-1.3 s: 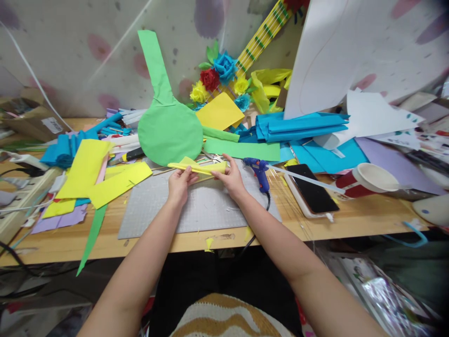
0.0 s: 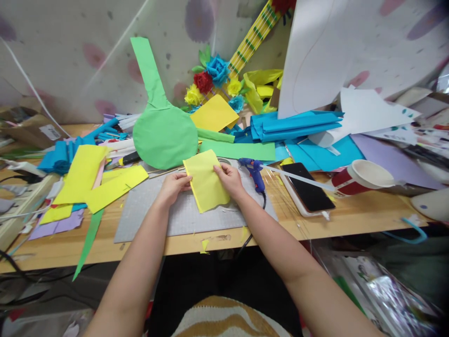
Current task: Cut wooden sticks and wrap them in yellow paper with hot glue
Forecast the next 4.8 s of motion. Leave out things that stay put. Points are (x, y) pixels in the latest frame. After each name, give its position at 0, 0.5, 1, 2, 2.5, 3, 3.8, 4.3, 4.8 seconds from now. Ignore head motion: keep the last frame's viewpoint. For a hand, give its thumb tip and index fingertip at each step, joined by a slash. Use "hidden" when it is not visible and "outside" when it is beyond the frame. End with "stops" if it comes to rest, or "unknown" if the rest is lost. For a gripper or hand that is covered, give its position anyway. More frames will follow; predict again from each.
folded yellow paper sheet: (206, 180) (205, 179) (205, 177) (188, 159) (190, 167) (195, 166) (181, 162) stops
left hand: (194, 177)/(193, 177) (192, 175)/(192, 175) (192, 174)/(191, 174) (177, 167)/(172, 169) (181, 167)/(175, 172) (185, 172)/(182, 173) (179, 169)/(176, 171) (172, 167)/(168, 170) (174, 167)/(171, 171)
right hand: (214, 167)/(213, 172) (214, 166)/(213, 171) (214, 166)/(213, 171) (219, 163)/(211, 159) (201, 179)/(210, 167) (205, 180)/(213, 166) (179, 171)/(178, 170) (218, 182)/(220, 183) (248, 176)/(255, 176)

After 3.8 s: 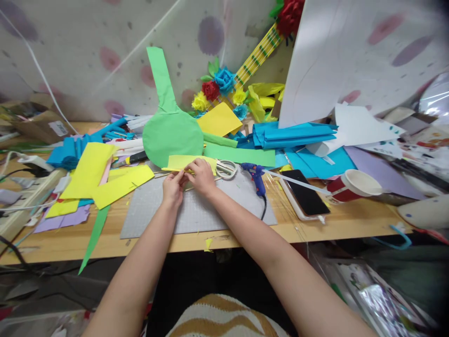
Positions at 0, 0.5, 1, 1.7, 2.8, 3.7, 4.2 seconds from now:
blue hot glue gun: (256, 175) (256, 175) (255, 172) (215, 163) (212, 166) (199, 160) (191, 155)
right hand: (185, 172)/(184, 171) (222, 184)/(224, 185) (250, 180)/(257, 180) (210, 169)/(216, 178) (208, 172)/(212, 174) (194, 166)/(201, 169) (185, 162)/(193, 164)

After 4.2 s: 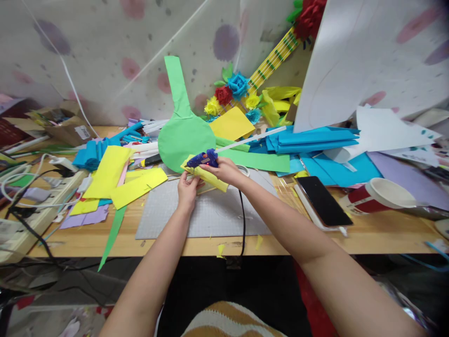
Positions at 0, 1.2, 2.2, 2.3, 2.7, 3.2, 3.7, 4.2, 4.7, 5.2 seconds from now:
folded yellow paper sheet: (205, 174) (198, 165) (194, 164) (194, 165) (195, 164) (197, 166) (202, 169) stops
blue hot glue gun: (205, 159) (223, 171) (240, 175) (248, 174) (270, 169) (270, 173) stops
left hand: (202, 175)/(194, 169) (194, 172)/(187, 173) (189, 170)/(181, 172) (188, 170)/(182, 172) (190, 170)/(183, 172) (192, 171)/(186, 172) (196, 173)/(191, 173) (196, 171)/(191, 173) (198, 173)/(194, 173) (188, 172)/(189, 171)
right hand: (200, 166)/(206, 168) (220, 178)/(221, 175) (236, 181)/(236, 179) (244, 180)/(246, 180) (265, 172)/(268, 175) (265, 180)/(277, 182) (213, 178)/(226, 168) (216, 177)/(228, 165) (215, 182)/(227, 164) (216, 183)/(227, 165)

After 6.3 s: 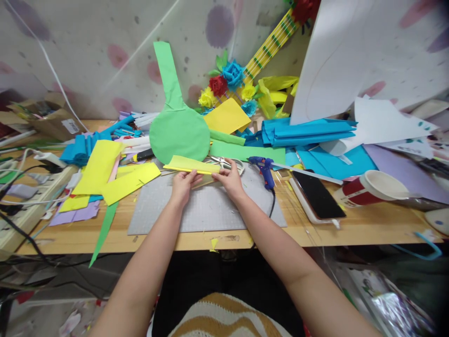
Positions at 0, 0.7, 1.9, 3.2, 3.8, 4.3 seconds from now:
folded yellow paper sheet: (192, 166) (185, 167) stops
left hand: (198, 170)/(197, 170) (201, 171)/(200, 169) (206, 174)/(202, 170) (204, 172)/(200, 169) stops

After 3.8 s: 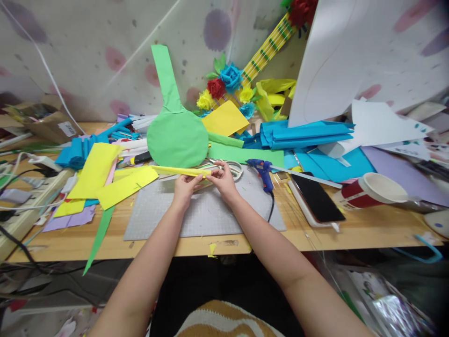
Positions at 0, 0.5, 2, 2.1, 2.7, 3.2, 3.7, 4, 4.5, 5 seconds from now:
folded yellow paper sheet: (181, 171) (179, 171) (174, 164) (173, 164) (178, 168) (178, 168) (171, 168) (171, 160) (176, 163) (181, 164)
white-handled scissors: (227, 168) (227, 168) (223, 174) (216, 178) (210, 181) (210, 181) (212, 182) (227, 184) stops
left hand: (204, 175)/(200, 172) (202, 174)/(199, 173) (187, 170)/(188, 167) (187, 169)/(188, 166) (193, 172)/(195, 169) (193, 172)/(194, 170) (194, 170)/(195, 168) (193, 169)/(188, 166) (197, 173)/(191, 168) (202, 176)/(198, 171)
right hand: (205, 176)/(215, 165) (206, 176)/(216, 166) (222, 186)/(227, 177) (215, 190)/(222, 178) (207, 194)/(215, 184) (206, 194)/(214, 186) (208, 193)/(215, 188) (224, 193)/(227, 193) (227, 195)/(234, 196) (231, 199)/(232, 195)

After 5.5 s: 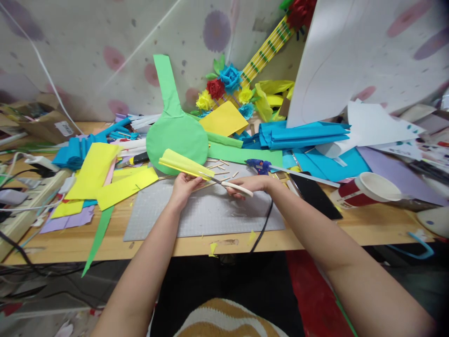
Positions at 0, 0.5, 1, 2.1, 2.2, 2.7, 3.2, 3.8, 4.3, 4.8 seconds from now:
right hand: (232, 200)/(232, 195) (237, 198)/(238, 197) (228, 198)/(229, 195) (226, 195)/(228, 194) (227, 195)/(228, 194) (228, 195)/(232, 193) (224, 194)/(227, 193) (220, 192)/(228, 192) (222, 192)/(227, 192) (223, 194)/(229, 193)

